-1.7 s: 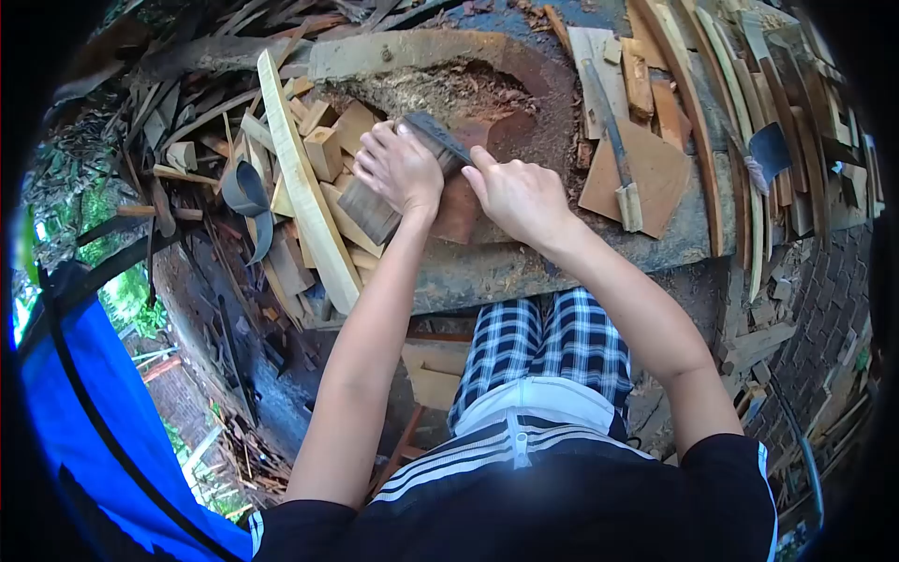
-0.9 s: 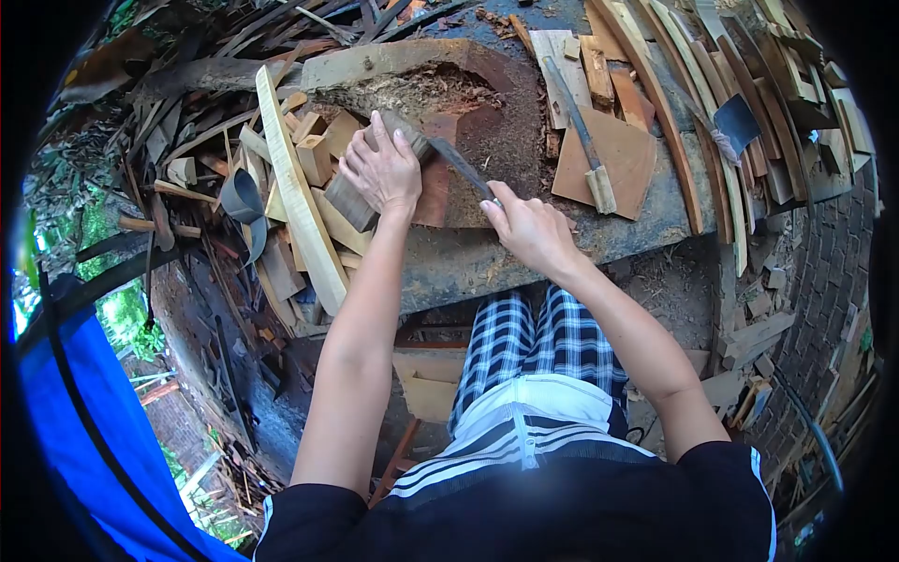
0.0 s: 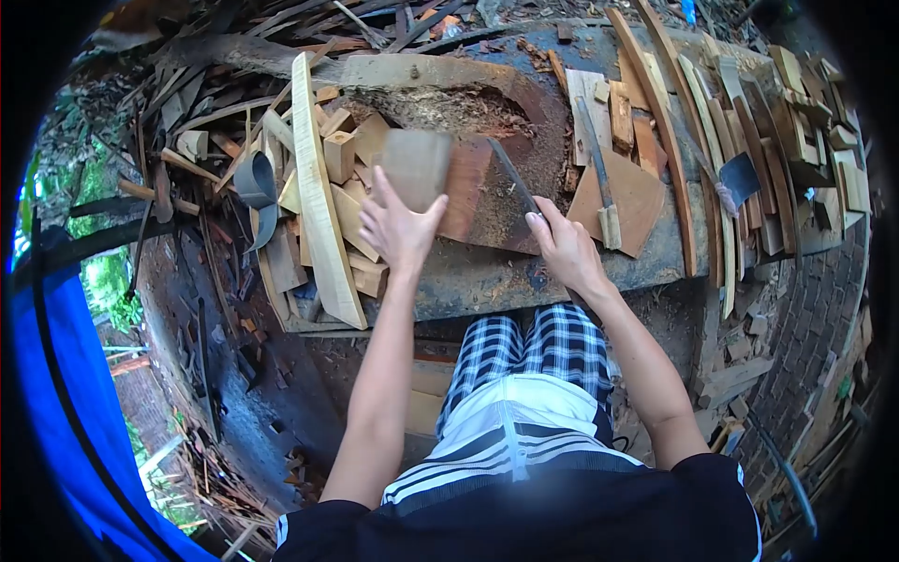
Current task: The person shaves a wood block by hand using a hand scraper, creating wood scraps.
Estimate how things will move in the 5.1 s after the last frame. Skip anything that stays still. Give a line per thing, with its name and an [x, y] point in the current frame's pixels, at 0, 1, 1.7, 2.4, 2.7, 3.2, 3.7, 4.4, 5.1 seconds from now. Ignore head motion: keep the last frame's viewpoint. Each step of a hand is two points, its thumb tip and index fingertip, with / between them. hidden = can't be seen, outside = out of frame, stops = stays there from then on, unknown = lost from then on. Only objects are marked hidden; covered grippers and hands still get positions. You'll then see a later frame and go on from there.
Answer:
grey-brown wood block: [414, 171] [416, 169] [453, 176] stops
metal hand scraper with dark handle: [525, 197] [530, 177] [468, 154] [453, 145] [452, 153] [454, 157] [461, 171] [453, 156] [445, 124]
left hand: [442, 199]/[369, 169] [446, 202]/[375, 168] [443, 150]/[419, 126] [417, 161]/[401, 145] [422, 162]/[400, 141] stops
right hand: [533, 217]/[537, 203] [536, 213]/[540, 194] [498, 201]/[482, 160] [487, 189]/[467, 150] [486, 195]/[472, 160] [487, 196]/[475, 161] [491, 201]/[472, 164] [483, 193]/[469, 158] [465, 157]/[461, 127]

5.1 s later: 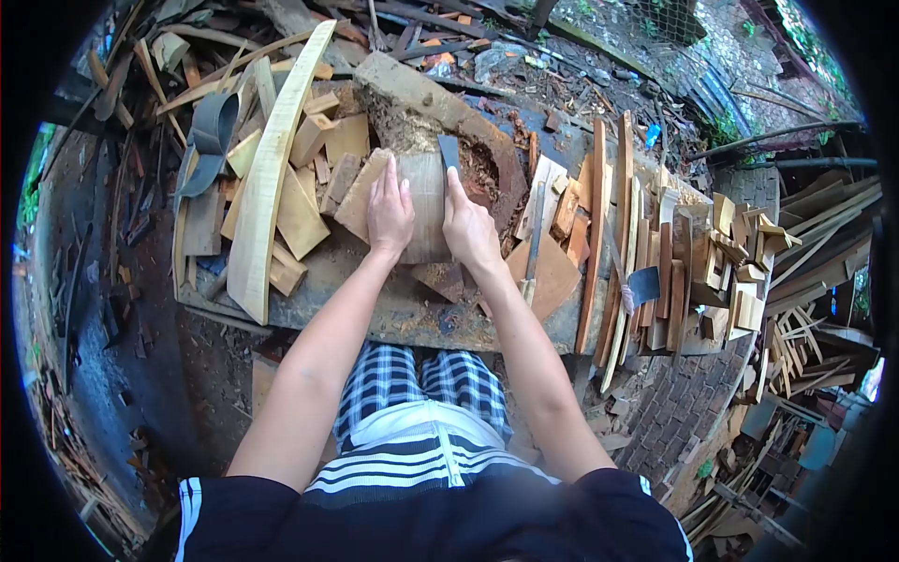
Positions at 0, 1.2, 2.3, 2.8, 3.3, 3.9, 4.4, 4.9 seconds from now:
grey-brown wood block: [420, 208] [425, 232] [411, 213] [399, 236] [435, 239] [405, 213] [404, 205] [425, 210]
metal hand scraper with dark handle: [451, 164] [519, 238] [519, 238] [519, 238] [519, 238] [496, 240] [489, 243] [514, 241]
left hand: [408, 183]/[388, 156] [436, 252]/[413, 188] [374, 196]/[383, 187] [372, 144]/[373, 200] [401, 263]/[396, 214] [382, 224]/[375, 185] [391, 228]/[374, 187] [424, 233]/[410, 175]
right hand: [451, 199]/[456, 172] [455, 271]/[464, 231] [444, 185]/[434, 166] [450, 213]/[438, 201] [500, 265]/[492, 230] [476, 279]/[481, 273] [474, 262]/[486, 262] [516, 268]/[518, 253]

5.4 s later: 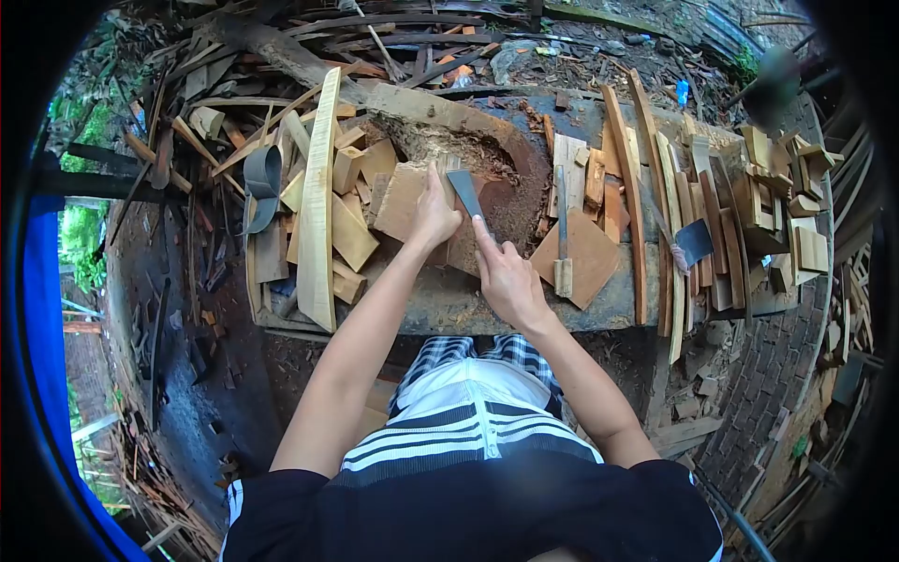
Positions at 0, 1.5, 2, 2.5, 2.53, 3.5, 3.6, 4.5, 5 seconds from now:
metal hand scraper with dark handle: [473, 209] [462, 180] [467, 193] [472, 180] [474, 182] [506, 235] [508, 231] [517, 201] [520, 209]
left hand: [458, 210]/[426, 159] [473, 206]/[435, 170] [478, 216]/[438, 172] [455, 221]/[421, 172] [449, 224]/[420, 174] [462, 230]/[447, 163] [470, 228]/[456, 160] [467, 165]/[453, 167] [466, 164]/[453, 167]
right hand: [481, 253]/[480, 214] [474, 222]/[468, 184] [477, 233]/[475, 201] [478, 205]/[477, 175] [479, 211]/[482, 183] [513, 257]/[514, 233] [515, 254]/[516, 232] [524, 233]/[517, 211] [526, 237]/[520, 214]

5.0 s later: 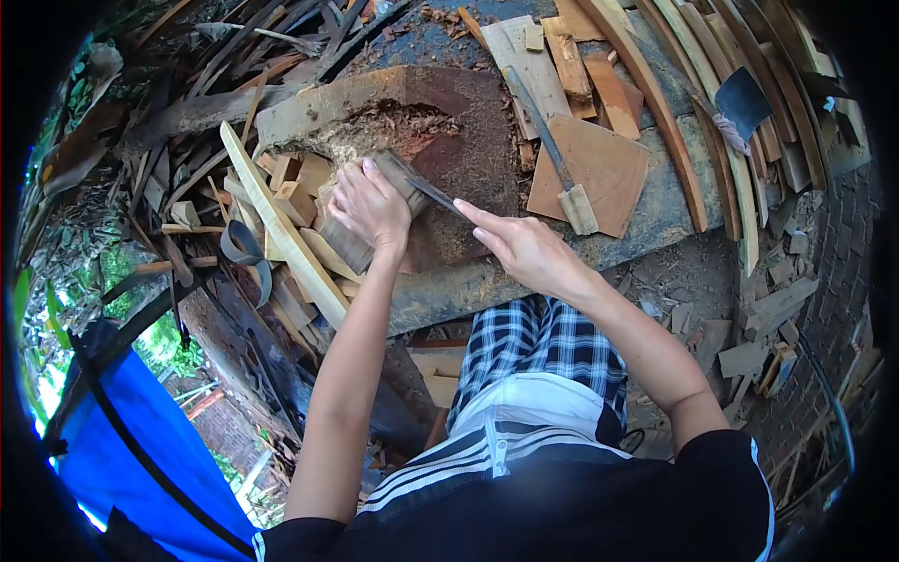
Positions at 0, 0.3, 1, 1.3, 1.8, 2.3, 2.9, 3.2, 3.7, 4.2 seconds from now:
metal hand scraper with dark handle: [447, 202] [442, 204] [429, 189] [420, 178] [430, 191] [425, 189] [424, 192] [425, 192] [418, 176] [425, 185]
right hand: [477, 229]/[460, 195] [470, 238]/[455, 199] [456, 219]/[441, 186] [444, 208]/[431, 177] [456, 223]/[442, 188] [457, 222]/[441, 189] [460, 223]/[438, 188] [455, 219]/[440, 187] [447, 206]/[433, 173] [451, 216]/[439, 187]

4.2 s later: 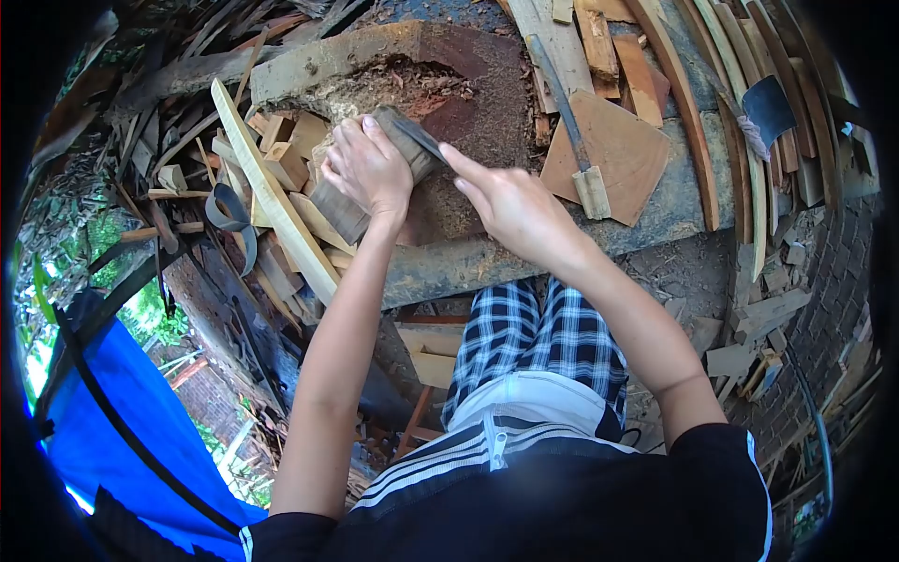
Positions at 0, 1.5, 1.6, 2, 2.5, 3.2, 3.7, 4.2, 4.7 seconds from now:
metal hand scraper with dark handle: [435, 149] [441, 159] [432, 149] [460, 180] [460, 177] [470, 197] [464, 199] [461, 180] [472, 193]
left hand: [369, 123]/[365, 125] [371, 119]/[363, 123] [370, 121]/[364, 123] [371, 121]/[365, 123] [370, 122]/[362, 127] [393, 120]/[390, 118] stops
right hand: [463, 185]/[450, 153] [470, 193]/[457, 156] [464, 186]/[449, 149] [493, 225]/[477, 181] [482, 208]/[470, 171] [492, 245]/[486, 203] [479, 243]/[475, 207] [477, 215]/[471, 180] [487, 225]/[479, 187]

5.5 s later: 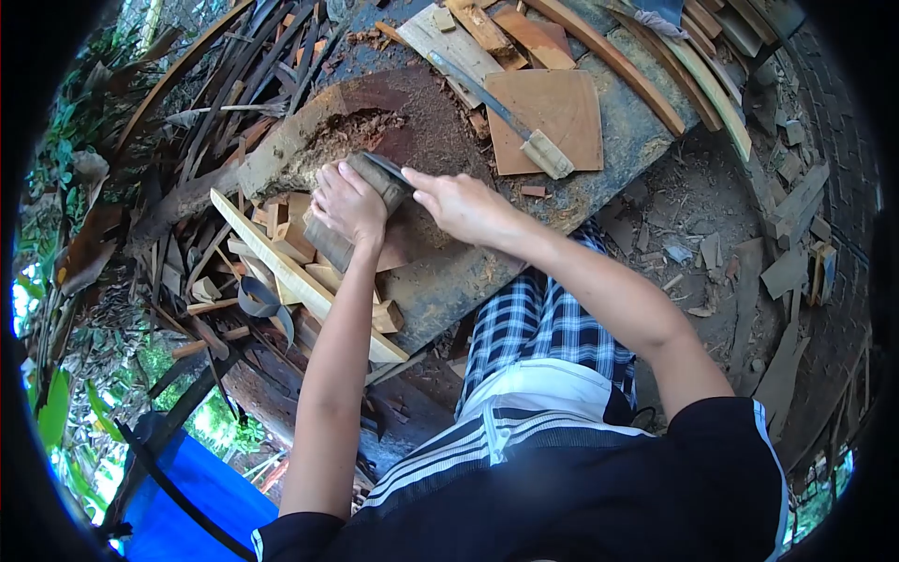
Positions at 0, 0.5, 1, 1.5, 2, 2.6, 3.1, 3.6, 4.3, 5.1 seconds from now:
metal hand scraper with dark handle: [398, 173] [403, 186] [379, 169] [381, 175] [393, 184] [392, 183] [367, 163] [384, 177] [375, 165] [380, 173]
right hand: [419, 193]/[410, 172] [429, 211]/[415, 185] [401, 190]/[387, 166] [411, 203]/[398, 178] [427, 211]/[408, 182] [426, 213]/[407, 183] [394, 185]/[378, 158] [413, 206]/[402, 185] [397, 180]/[385, 160] [412, 194]/[390, 163]

